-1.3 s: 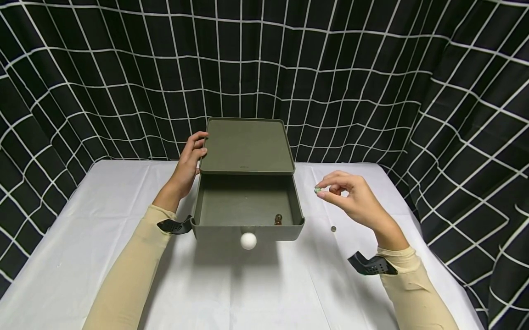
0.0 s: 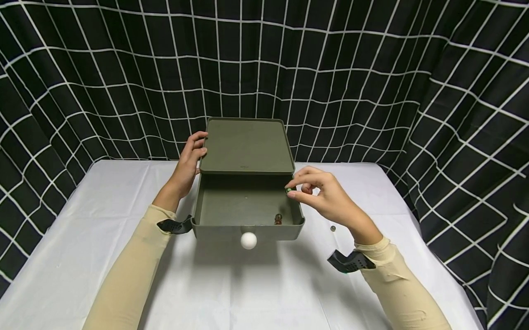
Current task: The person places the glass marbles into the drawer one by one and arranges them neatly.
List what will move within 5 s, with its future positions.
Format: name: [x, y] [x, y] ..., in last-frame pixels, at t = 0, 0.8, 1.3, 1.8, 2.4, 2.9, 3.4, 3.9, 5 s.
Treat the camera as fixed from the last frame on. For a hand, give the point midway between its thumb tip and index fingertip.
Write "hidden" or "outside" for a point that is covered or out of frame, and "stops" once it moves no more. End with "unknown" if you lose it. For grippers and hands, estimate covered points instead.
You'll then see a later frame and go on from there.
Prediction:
green glass marble: [288, 191] [285, 219] hidden hidden hidden hidden hidden hidden hidden
clear gray glass marble: [333, 228] [333, 228] [333, 228] [333, 228] [333, 228] [333, 228] [333, 228] [333, 228] [338, 218]
right hand: [298, 191] [305, 186] [318, 185] [321, 191] [330, 196] [334, 204] [339, 217] [338, 222] [342, 212]

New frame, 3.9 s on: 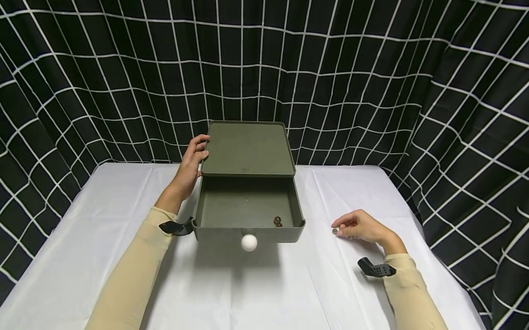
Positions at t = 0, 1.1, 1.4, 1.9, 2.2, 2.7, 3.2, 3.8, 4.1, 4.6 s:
clear gray glass marble: [335, 231] [339, 221] [339, 214] [337, 205] [335, 202] [329, 197] [325, 193] [320, 190] [316, 189] [299, 191]
right hand: [340, 224] [343, 214] [345, 209] [342, 202] [340, 199] [335, 196] [332, 193] [327, 190] [324, 189] [310, 190]

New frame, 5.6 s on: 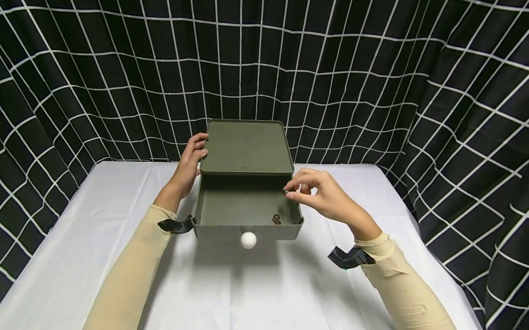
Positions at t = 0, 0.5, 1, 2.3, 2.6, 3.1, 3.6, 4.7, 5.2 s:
clear gray glass marble: [286, 192] [283, 195] [285, 219] stops
right hand: [296, 192] [296, 191] [300, 191] [290, 216] [284, 229] [274, 247] [266, 260] [258, 245] [256, 242]

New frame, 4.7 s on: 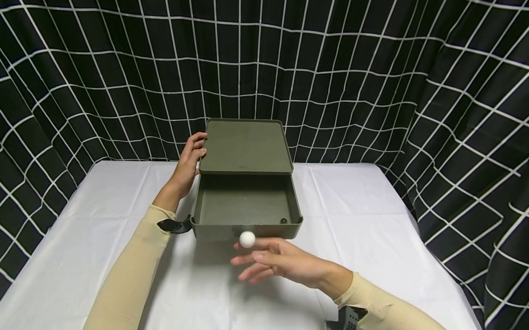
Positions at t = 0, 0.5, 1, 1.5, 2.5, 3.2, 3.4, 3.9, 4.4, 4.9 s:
olive green drawer with white knob: [247, 210] [246, 209] [247, 209] [248, 208] [248, 204] [248, 202] [247, 200] [247, 197] stops
right hand: [257, 245] [256, 241] [255, 238] [256, 238] [256, 229] [257, 223] [255, 220] [255, 214] [256, 210] [255, 209]

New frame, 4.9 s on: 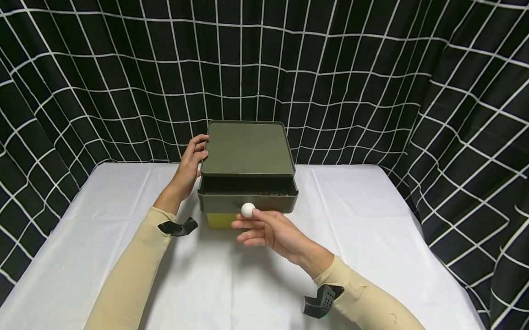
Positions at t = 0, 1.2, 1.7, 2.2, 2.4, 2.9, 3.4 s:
olive green drawer with white knob: [248, 196] [247, 192] [248, 191] [248, 189] stops
right hand: [256, 211] [256, 205] [257, 202] [257, 198] [256, 197] [257, 193] [257, 193]

